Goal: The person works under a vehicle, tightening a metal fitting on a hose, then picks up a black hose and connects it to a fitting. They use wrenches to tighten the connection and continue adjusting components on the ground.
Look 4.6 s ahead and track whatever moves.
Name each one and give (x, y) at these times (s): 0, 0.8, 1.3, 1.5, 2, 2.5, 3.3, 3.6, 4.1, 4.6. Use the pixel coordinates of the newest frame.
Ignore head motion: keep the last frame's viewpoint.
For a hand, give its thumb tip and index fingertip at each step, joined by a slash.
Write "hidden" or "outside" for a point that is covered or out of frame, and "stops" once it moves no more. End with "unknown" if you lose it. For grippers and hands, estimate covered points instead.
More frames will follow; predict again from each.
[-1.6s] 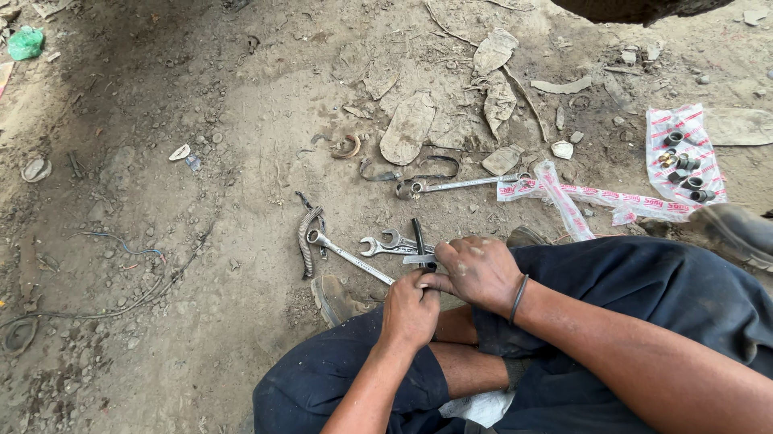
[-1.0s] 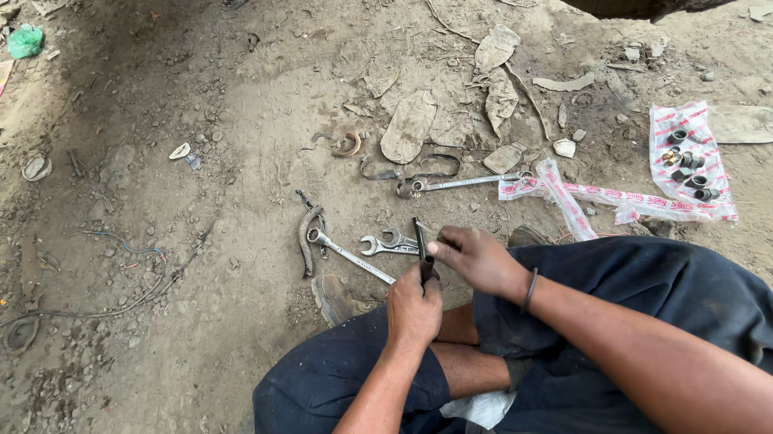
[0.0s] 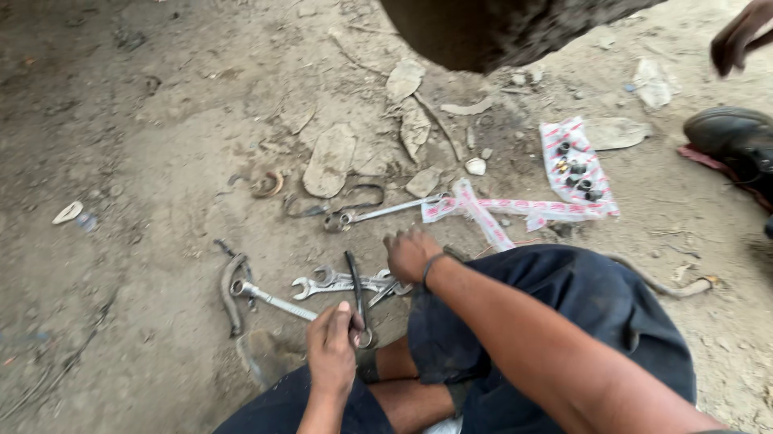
short black hose with brass end: (356, 324) (366, 357) (356, 362) (347, 358) (349, 359) (319, 366) (294, 347) (298, 350) (302, 354) (306, 352)
threaded steel hose connector: (593, 195) (593, 195) (595, 190) (605, 188) (603, 190) hidden hidden hidden hidden (627, 163)
left hand: (344, 304)/(358, 327) (369, 335)/(375, 329) (365, 345)/(370, 346) (358, 346)/(362, 347) (357, 343)/(361, 344) (330, 346)/(333, 348) (333, 346)/(327, 355) (337, 343)/(330, 354) (336, 347)/(331, 357) (342, 343)/(336, 355)
right hand: (389, 250)/(390, 237) (645, 189)/(634, 201) (587, 198)/(590, 184) (587, 194)/(592, 189) (598, 165)/(594, 169) (592, 164)/(585, 153) (568, 157)/(561, 146) unknown

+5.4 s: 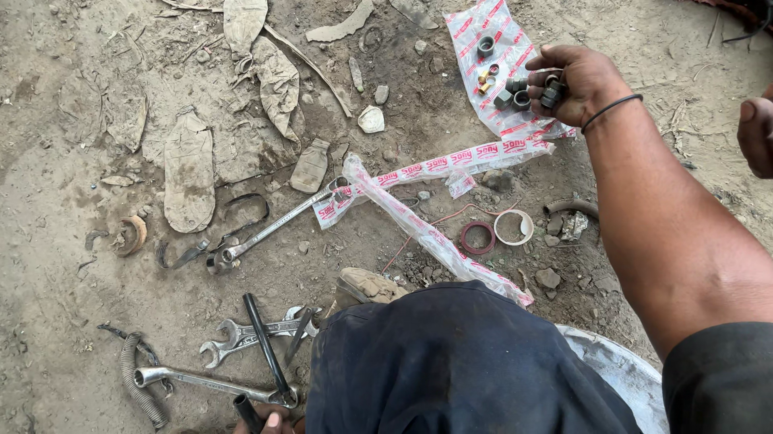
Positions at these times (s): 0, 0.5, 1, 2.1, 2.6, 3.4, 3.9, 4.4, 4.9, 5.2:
short black hose with brass end: (249, 414) (252, 414) (256, 416) (278, 419) (275, 416) (272, 424) (272, 414) (267, 418) outside outside
threaded steel hose connector: (552, 93) (554, 94) hidden (556, 115) (540, 118) (550, 121) (557, 124) (378, 214) (225, 420) (268, 407)
steel hex nut: (504, 100) (504, 100) (504, 100) (559, 92) (548, 106) (564, 107) (576, 107) (366, 179) (272, 319) (226, 388)
left hand: (284, 392)/(286, 395) (282, 394)/(286, 395) (279, 401)/(286, 402) (289, 405)/(296, 404) (288, 404)/(296, 405) (286, 411)/(291, 412) (293, 403)/(296, 401) (282, 419)/(288, 411) outside/(224, 433) outside/(206, 423)
right hand: (540, 36)/(521, 59) (523, 61)/(527, 64) (497, 102)/(516, 97) (564, 69)/(538, 73) (547, 61)/(527, 71) (489, 57)/(491, 57) (569, 96)/(539, 85) (360, 158)/(343, 194) (148, 430)/(186, 416) (211, 412)/(226, 392)

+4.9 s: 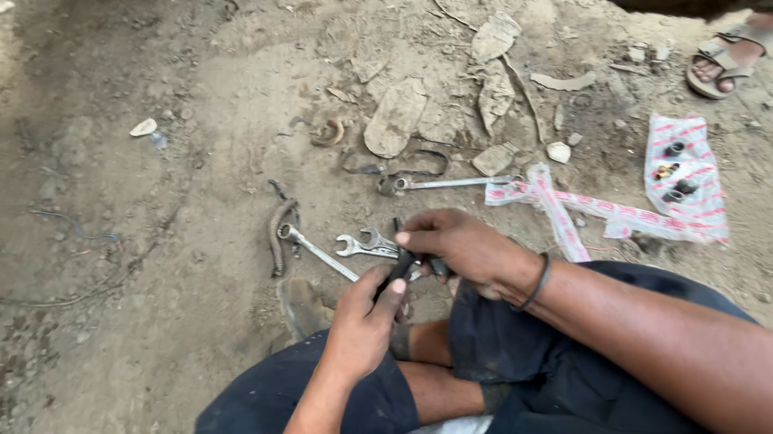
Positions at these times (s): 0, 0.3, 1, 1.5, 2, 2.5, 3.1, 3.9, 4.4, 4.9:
short black hose with brass end: (396, 272) (393, 273) (388, 284) (385, 285) (384, 284) (390, 290) (391, 286) (393, 292) (384, 285) (375, 282)
threaded steel hose connector: (438, 265) (448, 282) (439, 280) (432, 276) (426, 275) (449, 282) (440, 286) (444, 271) (447, 261) (602, 140)
steel hex nut: (496, 222) (417, 255) (403, 273) (399, 272) (392, 271) (399, 281) (408, 275) (406, 280) (397, 275) (386, 272)
left hand: (400, 282)/(405, 283) (395, 282)/(396, 268) (411, 287)/(403, 258) (402, 285)/(404, 268) (395, 274)/(404, 264) (399, 287)/(408, 280) (403, 290)/(402, 276) (405, 293)/(398, 281) (400, 287)/(396, 251) (396, 283)/(389, 263)
right hand: (397, 238)/(400, 251) (414, 260)/(412, 258) (440, 264)/(424, 266) (435, 258)/(421, 258) (428, 256)/(411, 255) (422, 245)/(419, 271) (414, 271)/(406, 268) (409, 289)/(404, 275) (432, 251)/(425, 245) (592, 107)/(603, 112)

